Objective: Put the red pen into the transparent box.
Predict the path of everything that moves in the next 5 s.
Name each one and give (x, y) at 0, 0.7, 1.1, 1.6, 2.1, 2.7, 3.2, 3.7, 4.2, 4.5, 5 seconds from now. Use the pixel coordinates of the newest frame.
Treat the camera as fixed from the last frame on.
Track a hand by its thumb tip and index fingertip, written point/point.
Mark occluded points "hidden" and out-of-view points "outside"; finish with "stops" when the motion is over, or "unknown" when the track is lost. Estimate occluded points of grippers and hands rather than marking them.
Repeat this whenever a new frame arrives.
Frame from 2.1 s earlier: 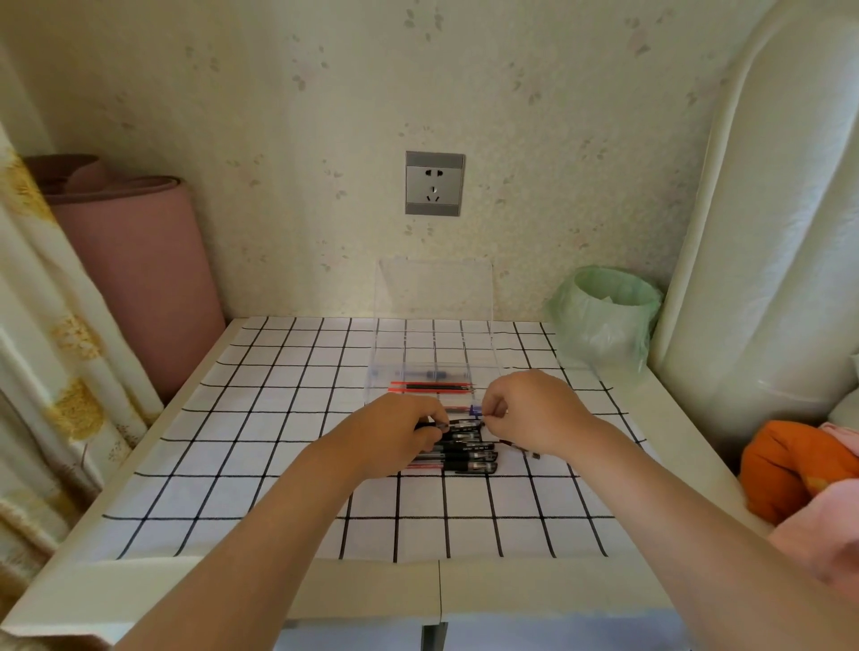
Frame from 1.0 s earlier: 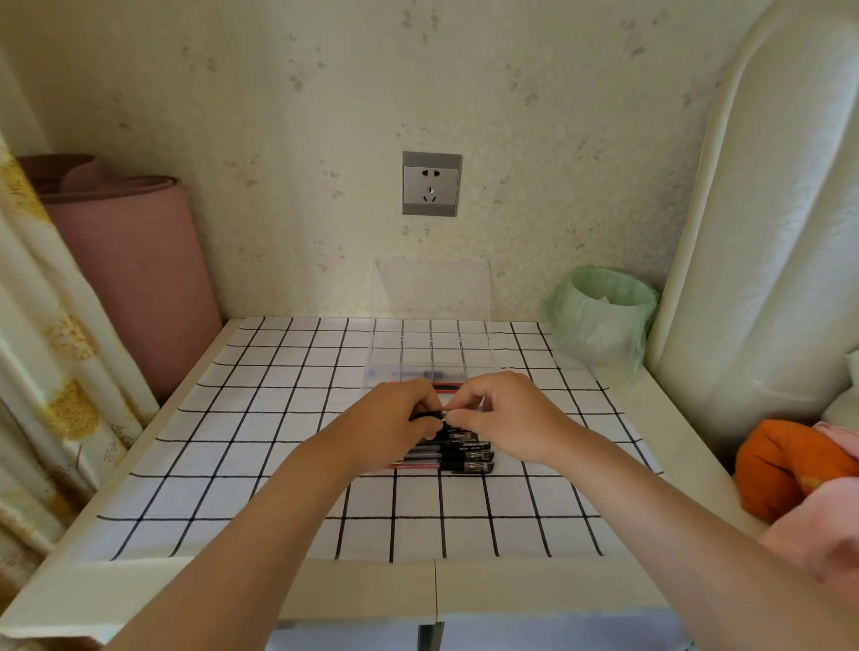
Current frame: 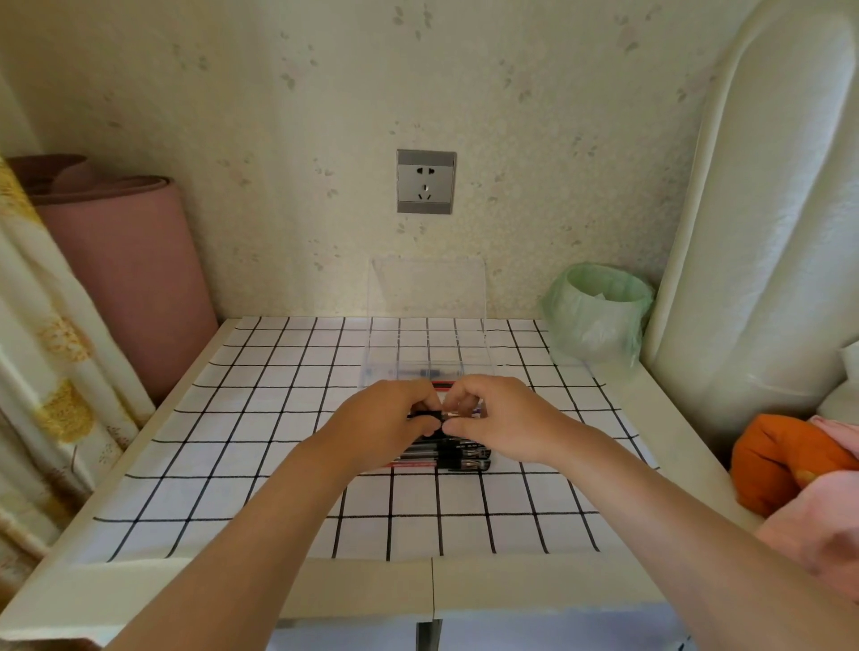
clear pen with black grip: (424, 413) (426, 414) (440, 412) (443, 415) (438, 416) (421, 410) (420, 349) (421, 356) (419, 369) stops
clear pen cap with black clip: (508, 443) (508, 443) (508, 443) (504, 444) (476, 418) (442, 411) (457, 349) (447, 352) hidden hidden hidden
left hand: (437, 420)/(442, 415) (439, 419)/(444, 414) (447, 410)/(451, 408) (458, 418)/(463, 417) (449, 419)/(453, 420) (424, 415)/(427, 417) (380, 381)/(379, 340) (374, 402)/(382, 378) (376, 408)/(380, 372) (389, 418)/(397, 409) (397, 426)/(411, 417)
right hand: (443, 420)/(444, 414) (446, 417)/(446, 418) (487, 392)/(479, 399) (509, 450)/(503, 444) (478, 423)/(468, 420) (439, 411)/(428, 410) (445, 346)/(435, 341) (442, 345)/(433, 346) (434, 356)/(422, 349) (434, 410)/(421, 408) (445, 418)/(441, 418)

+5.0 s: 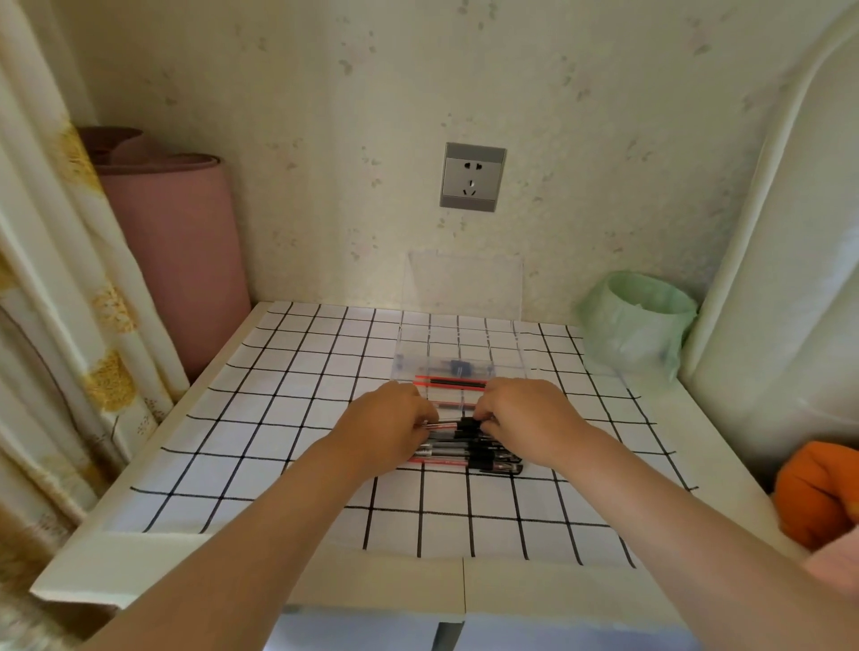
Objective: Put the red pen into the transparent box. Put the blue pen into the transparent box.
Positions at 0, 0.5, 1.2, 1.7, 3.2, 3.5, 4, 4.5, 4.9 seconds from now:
black-grip pen with red ink: (456, 424) (458, 412) (455, 410) (449, 409) (446, 409) (453, 406) (434, 400) (383, 384) (432, 398)
clear pen cap with black clip: (490, 425) (487, 413) (476, 412) (509, 414) hidden hidden hidden (532, 444) (532, 444)
left hand: (431, 422)/(445, 414) (452, 416)/(460, 397) (453, 410)/(462, 405) (442, 407)/(454, 408) (449, 404)/(452, 412) (448, 399)/(448, 415) (436, 398)/(446, 395) (387, 384)/(393, 381) (447, 400)/(451, 392)
right hand: (478, 418)/(473, 417) (475, 410)/(460, 394) (467, 411)/(480, 428) (516, 416)/(499, 414) (464, 419)/(463, 402) (470, 414)/(479, 404) (480, 407)/(483, 404) (507, 399)/(506, 401) (480, 398)/(481, 398)

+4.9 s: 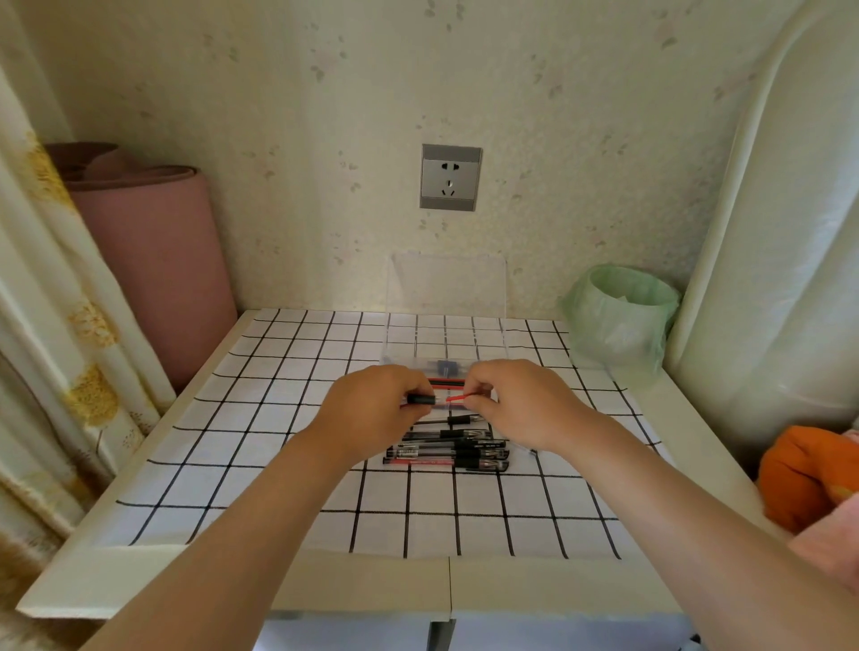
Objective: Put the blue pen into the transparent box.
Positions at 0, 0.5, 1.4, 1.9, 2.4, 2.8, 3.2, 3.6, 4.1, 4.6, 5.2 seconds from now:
black-grip pen with red ink: (416, 399) (416, 416) (411, 417) (399, 388) (396, 392) (393, 392) (398, 387) (397, 395) (396, 392) (395, 397) (418, 399)
red ink refill: (458, 397) (459, 420) (433, 424) (420, 425) stops
red ink refill: (443, 386) (443, 386) (443, 386) (443, 386) (443, 386) (435, 386) (432, 366) (450, 368) (454, 391) (443, 397) (451, 400)
left hand: (430, 400)/(434, 392) (426, 416)/(426, 415) (422, 414)/(423, 415) (407, 391)/(413, 371) (403, 388)/(410, 371) (402, 388)/(405, 362) (408, 383)/(413, 375) (403, 391)/(411, 393) (398, 389)/(419, 390) (404, 397)/(423, 394) (427, 399)/(445, 389)
right hand: (463, 397)/(464, 397) (498, 425)/(490, 411) (480, 374)/(464, 373) (464, 392)/(456, 391) (459, 382)/(457, 388) (457, 382)/(454, 393) (448, 377)/(453, 383) (476, 380)/(460, 371) (489, 391)/(470, 389) (467, 401)/(449, 386) (461, 404)/(449, 393)

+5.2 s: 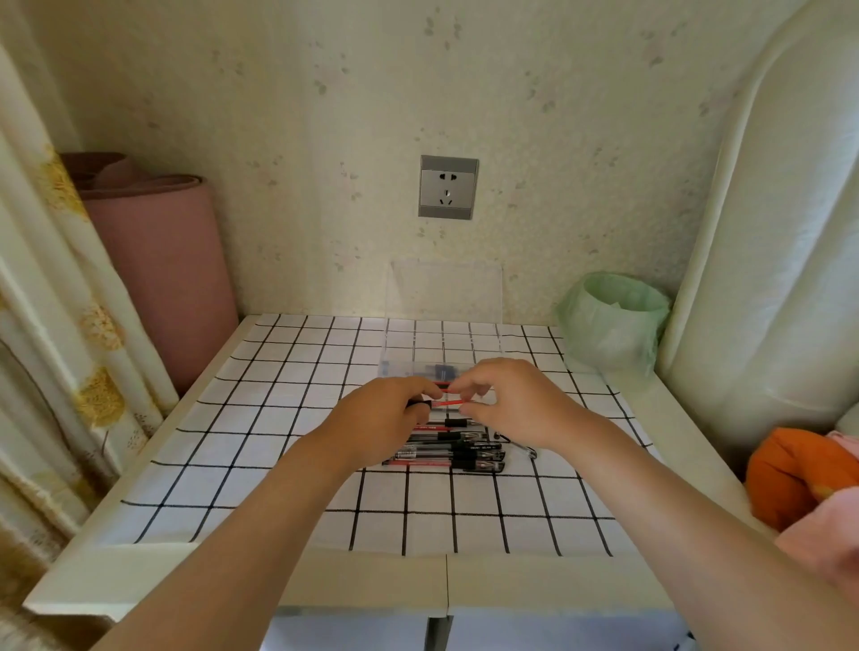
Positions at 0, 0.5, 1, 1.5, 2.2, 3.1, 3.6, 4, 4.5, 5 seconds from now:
black-grip pen with red ink: (416, 401) (433, 406) (439, 411) (433, 408) (428, 408) (433, 405) (433, 406) (433, 408) (438, 411) (446, 417)
left hand: (425, 402)/(442, 392) (438, 402)/(456, 388) (444, 406)/(460, 404) (439, 405)/(455, 403) (442, 407)/(450, 398) (444, 409)/(452, 403) (444, 411)/(452, 405) (445, 409)/(453, 409) (444, 410)/(451, 404) (455, 416)/(462, 415)
right hand: (458, 407)/(446, 396) (494, 404)/(477, 396) (497, 426)/(483, 428) (477, 414)/(473, 411) (455, 412)/(455, 406) (451, 399)/(454, 415) (451, 403)/(453, 415) (454, 415)/(456, 419) (481, 387)/(477, 398) (510, 447)/(511, 440)

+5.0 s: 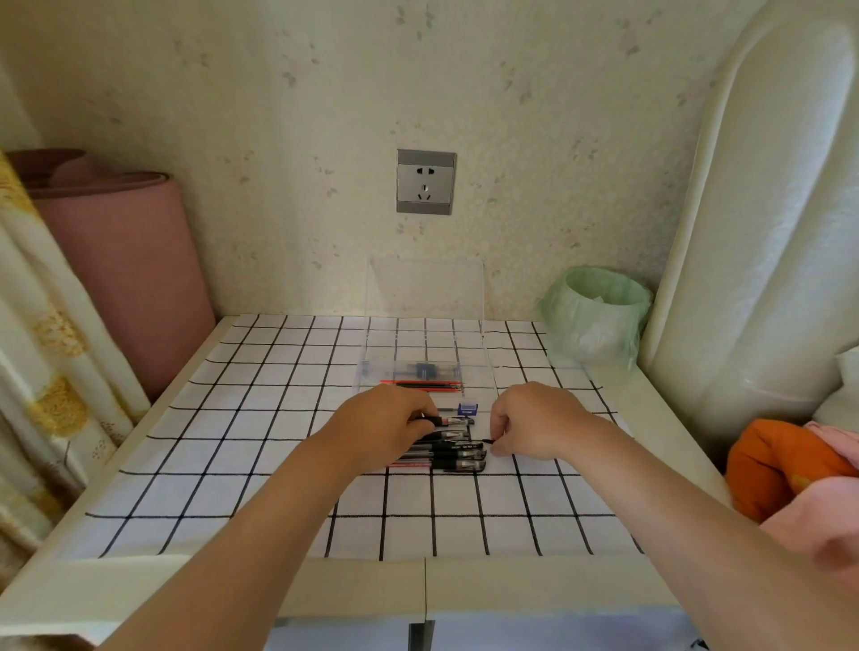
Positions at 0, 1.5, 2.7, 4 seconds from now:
black-grip pen with red ink: (425, 417) (403, 393) (402, 359) (407, 357)
clear pen cap with black clip: (491, 440) (427, 397) (430, 359) (444, 361)
left hand: (434, 416)/(441, 415) (409, 398)/(426, 387) (376, 381)/(364, 355) (382, 420)/(400, 413)
right hand: (492, 446)/(493, 438) (426, 392)/(418, 412) (424, 357)/(423, 355) (463, 415)/(460, 424)

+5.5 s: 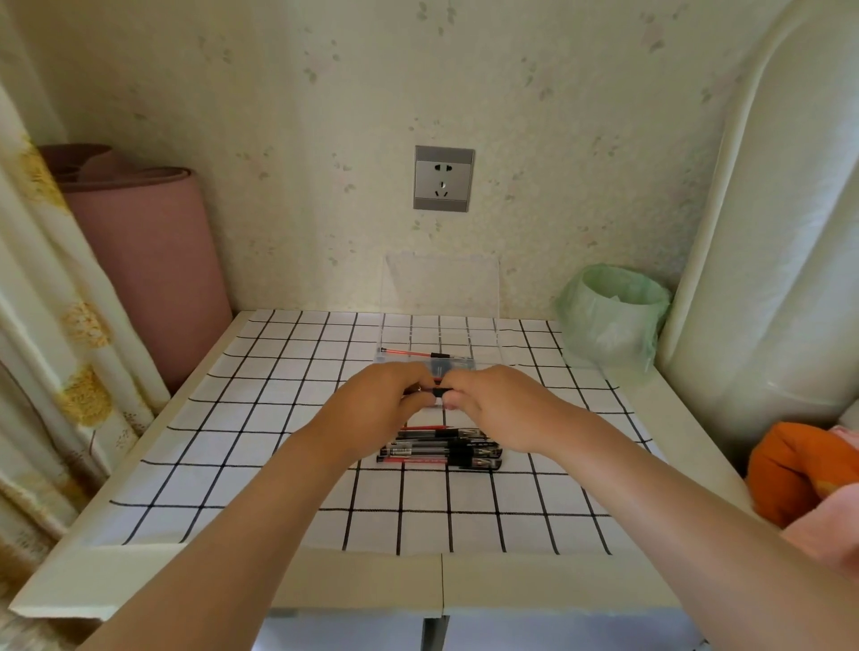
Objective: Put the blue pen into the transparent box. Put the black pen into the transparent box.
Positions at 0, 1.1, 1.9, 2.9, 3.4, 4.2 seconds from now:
black-grip pen with black ink: (431, 391) (426, 406) (415, 426) (426, 419) (424, 407) (376, 391)
left hand: (430, 393)/(432, 397) (412, 413)/(428, 403) (422, 429)/(419, 445) (432, 423)/(427, 415) (436, 407)/(425, 406) (388, 394)/(389, 391)
right hand: (446, 390)/(444, 394) (461, 400)/(448, 390) (442, 447)/(452, 438) (445, 427)/(451, 412) (445, 409)/(447, 404) (462, 397)/(459, 403)

